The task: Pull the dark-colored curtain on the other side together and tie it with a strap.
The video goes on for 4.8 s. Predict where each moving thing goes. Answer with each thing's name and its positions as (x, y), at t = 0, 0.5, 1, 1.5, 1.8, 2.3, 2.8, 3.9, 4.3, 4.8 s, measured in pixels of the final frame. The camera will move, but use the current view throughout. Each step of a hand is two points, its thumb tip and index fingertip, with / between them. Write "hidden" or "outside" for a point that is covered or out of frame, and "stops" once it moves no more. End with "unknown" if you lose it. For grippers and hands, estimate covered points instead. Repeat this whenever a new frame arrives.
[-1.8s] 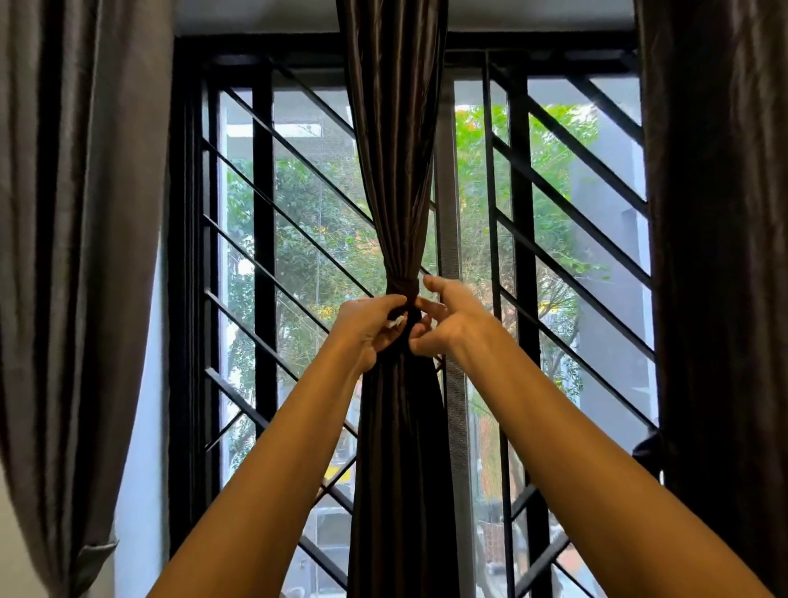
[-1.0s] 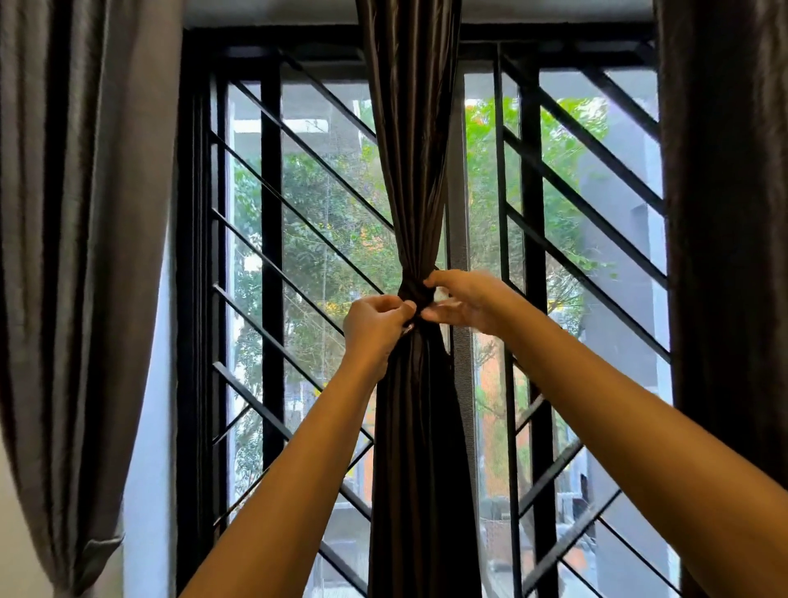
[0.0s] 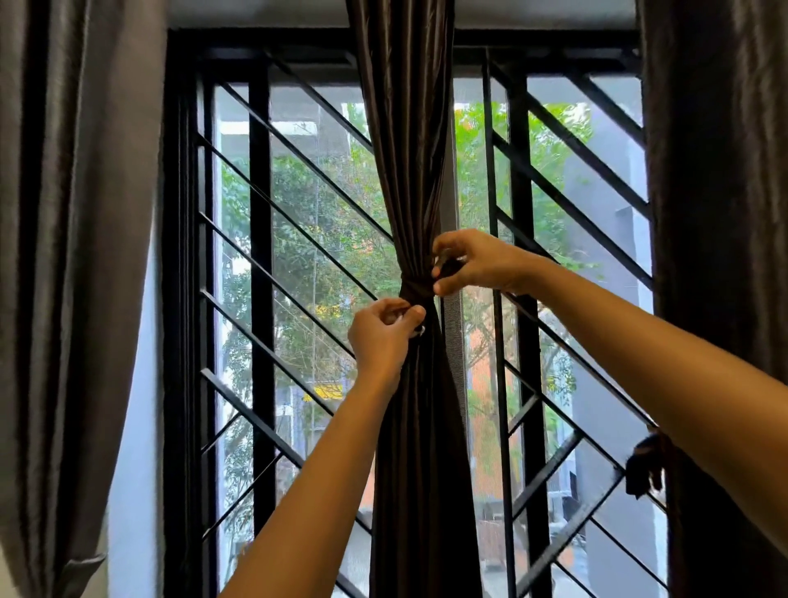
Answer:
dark brown striped curtain: (417, 296) (413, 292) outside stops
dark tie strap with white tag: (419, 290) (413, 284) (414, 279) (395, 261) stops
dark brown satin curtain: (721, 284) (721, 284) (721, 284) (721, 284) (721, 284) (721, 284) outside (745, 207) outside (672, 212)
left hand: (424, 308)/(413, 305) (419, 330)/(390, 328) (435, 314)/(410, 308) (618, 322)/(601, 304) (738, 294)/(699, 279) (787, 203)/(759, 174) outside/(753, 79) (662, 111)/(654, 105) (689, 109)/(677, 97) (662, 113)/(655, 104)
right hand: (436, 291)/(432, 269) (433, 243)/(423, 231) (478, 255)/(489, 244) (701, 262)/(700, 264) outside outside outside (782, 107)/(782, 83) outside (700, 107)/(694, 91)

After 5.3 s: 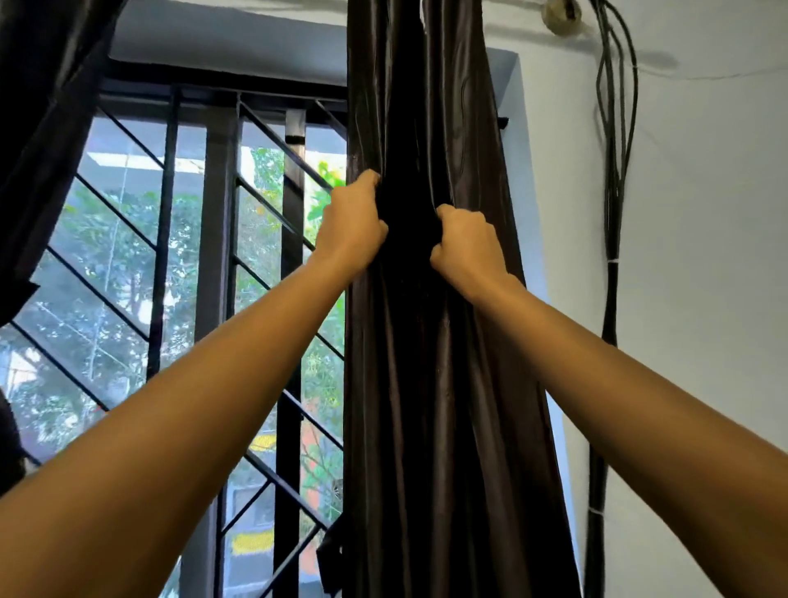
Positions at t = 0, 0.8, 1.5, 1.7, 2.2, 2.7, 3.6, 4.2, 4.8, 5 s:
dark brown satin curtain: (437, 321) (437, 420) (427, 462) (428, 471) (431, 476) (432, 479) (433, 480) (433, 478) (437, 485) (437, 493)
dark brown fabric tie strap: (332, 555) (322, 550) (315, 547) (318, 549) (326, 543) (323, 546) (361, 536) (373, 534) stops
left hand: (375, 217)/(378, 189) (402, 424)/(385, 382) (403, 516)/(401, 496) (405, 532)/(401, 521) (404, 585)/(403, 551) outside (391, 575)/(393, 573) (433, 569)/(418, 563) (415, 573)/(410, 564) (416, 577)/(410, 576)
right hand: (443, 243)/(440, 234) (466, 447)/(454, 416) (448, 532)/(430, 507) (441, 532)/(432, 503) (432, 579)/(419, 551) (390, 576)/(403, 581) outside outside/(409, 597) (484, 552)/(491, 547) (506, 527)/(525, 497)

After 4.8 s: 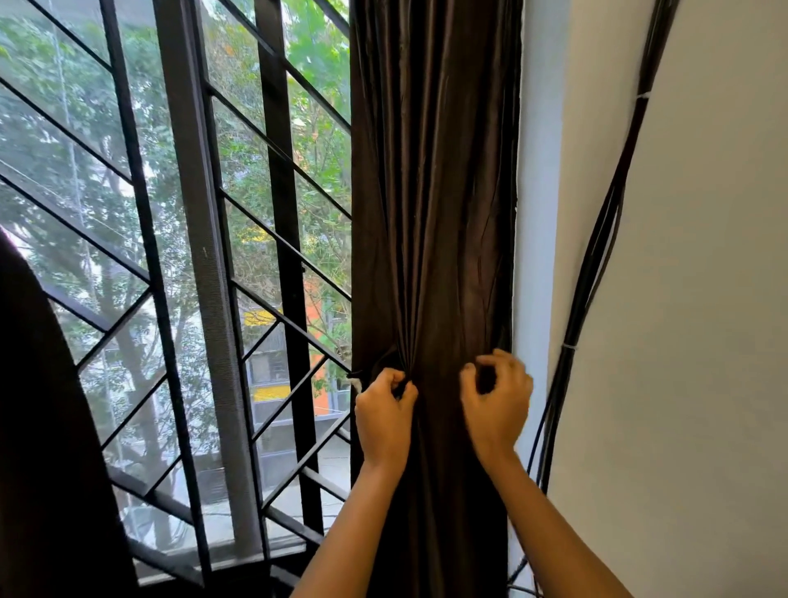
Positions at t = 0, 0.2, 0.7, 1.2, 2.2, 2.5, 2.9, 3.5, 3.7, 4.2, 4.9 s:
dark brown satin curtain: (431, 321) (431, 326) (433, 310) (416, 312) (413, 315) (413, 308) (406, 308) (412, 308) (411, 308) (414, 307) (429, 313)
dark brown fabric tie strap: (376, 367) (377, 371) (372, 374) (372, 383) (430, 364) (434, 358) (434, 359) (424, 356) (420, 354) (418, 353) (428, 354)
left hand: (411, 383)/(406, 377) (411, 385)/(406, 385) (418, 390)/(394, 374) (425, 390)/(411, 382) (419, 392)/(429, 339) (420, 375)/(409, 358) (406, 354)/(408, 373) (416, 362)/(409, 357) (403, 358)/(410, 360) (399, 357)/(405, 365) (407, 362)/(415, 363)
right hand: (469, 368)/(476, 364) (490, 351)/(510, 329) (495, 355)/(521, 330) (434, 379)/(436, 358) (427, 364)/(424, 356) (431, 352)/(428, 366) (433, 355)/(427, 371) (436, 354)/(429, 371) (434, 354)/(427, 375) (435, 353)/(430, 364) (445, 353)/(430, 374)

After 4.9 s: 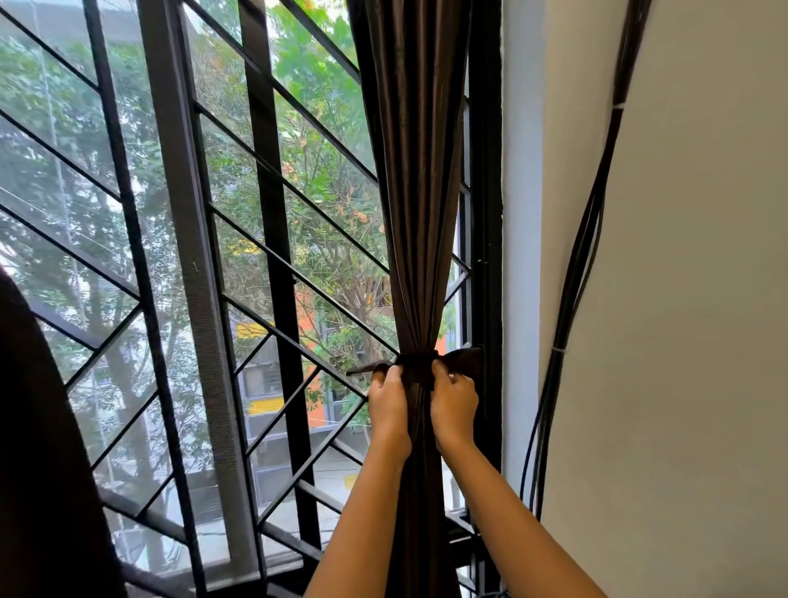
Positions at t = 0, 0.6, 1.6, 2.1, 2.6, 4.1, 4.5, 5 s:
dark brown satin curtain: (419, 321) (416, 322) (430, 319) (421, 322) (415, 321) (404, 336) (398, 332) (400, 331)
dark brown fabric tie strap: (419, 361) (431, 364) (450, 356) (442, 366) (439, 368) (409, 385) (401, 379) (400, 376)
left hand: (399, 370)/(407, 371) (420, 365)/(425, 377) (425, 369)/(415, 381) (433, 381)/(448, 390) (436, 373)/(440, 373) (407, 389)/(430, 397) (403, 370)/(416, 404) (419, 381)/(423, 413)
right hand: (436, 360)/(422, 381) (430, 370)/(426, 376) (443, 364)/(461, 352) (446, 364)/(453, 360) (445, 368)/(445, 368) (412, 402)/(417, 405) (403, 388)/(428, 427) (421, 367)/(421, 395)

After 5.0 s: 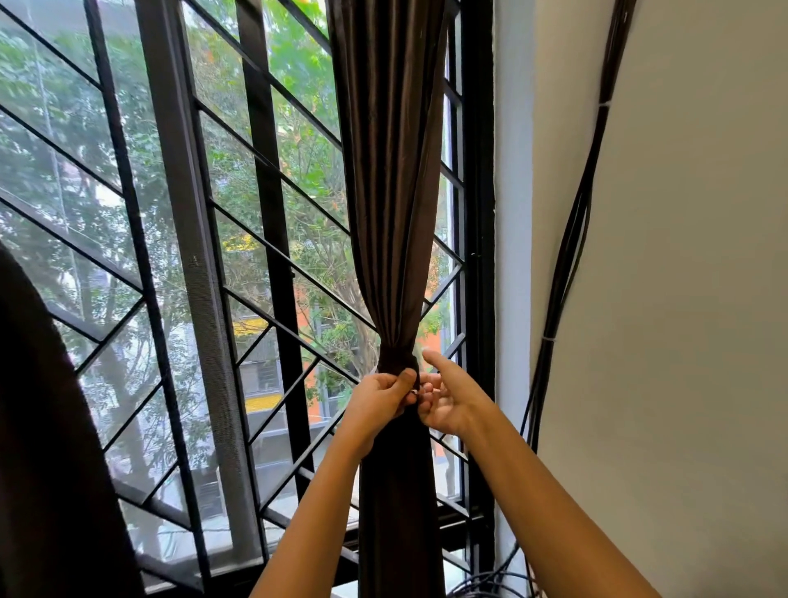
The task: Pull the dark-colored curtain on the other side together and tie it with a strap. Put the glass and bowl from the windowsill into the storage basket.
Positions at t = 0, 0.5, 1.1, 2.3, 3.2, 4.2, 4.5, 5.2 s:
dark brown satin curtain: (398, 321) (404, 318) (408, 318) (423, 313) (450, 318) outside stops
dark brown fabric tie strap: (398, 364) (402, 361) (406, 359) (426, 352) (444, 358) (420, 380) (420, 380) hidden
left hand: (415, 367)/(420, 398) (420, 377)/(422, 398) (421, 375)/(421, 394) (441, 373)/(436, 398) (470, 408)/(455, 418) (316, 594)/outside outside outside
right hand: (418, 355)/(418, 381) (401, 349)/(398, 375) (412, 346)/(406, 372) (442, 331)/(452, 336) (463, 316)/(471, 319) (318, 528)/(326, 542) outside outside

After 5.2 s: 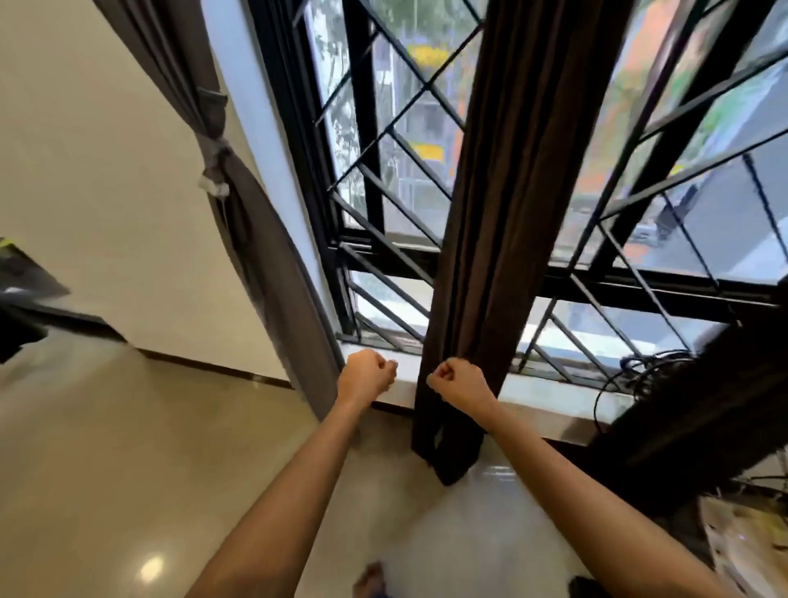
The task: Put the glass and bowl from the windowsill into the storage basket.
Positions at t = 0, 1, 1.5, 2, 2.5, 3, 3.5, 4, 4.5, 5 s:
clear patterned drinking glass: hidden hidden (427, 368) (427, 368) (427, 367) (404, 406) (444, 452) (606, 527) outside outside
left hand: (393, 360)/(389, 384) (403, 349)/(401, 358) (423, 363)/(422, 373) (430, 363)/(421, 363) (423, 370)/(417, 368) (396, 406)/(395, 402) (437, 453)/(439, 452) (595, 515)/(594, 510) (760, 587)/outside outside
right hand: (430, 380)/(437, 384) (431, 354)/(431, 353) (441, 362)/(443, 360) (441, 373)/(444, 373) (443, 378)/(446, 378) (425, 412)/(431, 412) (462, 446)/(458, 464) (627, 543)/(609, 547) outside outside

